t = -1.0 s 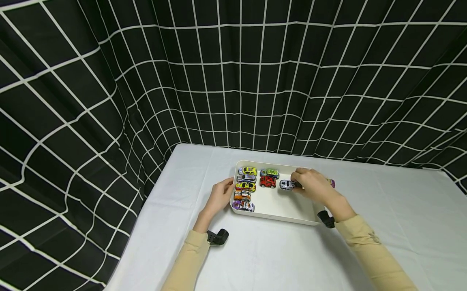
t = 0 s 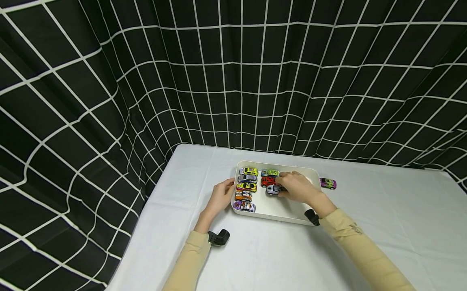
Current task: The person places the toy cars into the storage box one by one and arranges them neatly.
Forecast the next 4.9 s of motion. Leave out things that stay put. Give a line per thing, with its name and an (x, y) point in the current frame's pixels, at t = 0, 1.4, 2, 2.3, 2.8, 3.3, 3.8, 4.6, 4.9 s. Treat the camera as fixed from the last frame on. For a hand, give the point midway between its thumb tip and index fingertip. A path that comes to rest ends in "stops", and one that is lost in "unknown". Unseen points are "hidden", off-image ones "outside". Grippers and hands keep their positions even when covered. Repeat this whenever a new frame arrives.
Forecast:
right hand: (284, 193) (277, 195) (281, 189) (288, 184) (307, 182) (328, 182) stops

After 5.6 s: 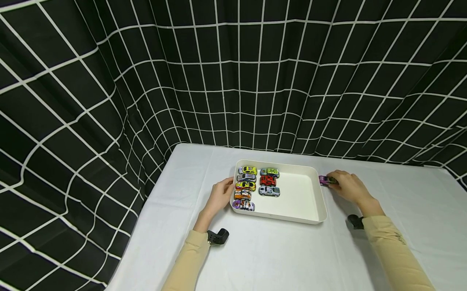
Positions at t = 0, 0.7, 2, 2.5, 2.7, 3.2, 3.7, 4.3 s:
purple and green toy car: (328, 180) (334, 181) (322, 184) (309, 188) (304, 189) (290, 194) (283, 196) (276, 199)
right hand: (334, 182) (342, 183) (330, 187) (318, 189) (312, 191) (298, 195) (290, 197) (282, 200)

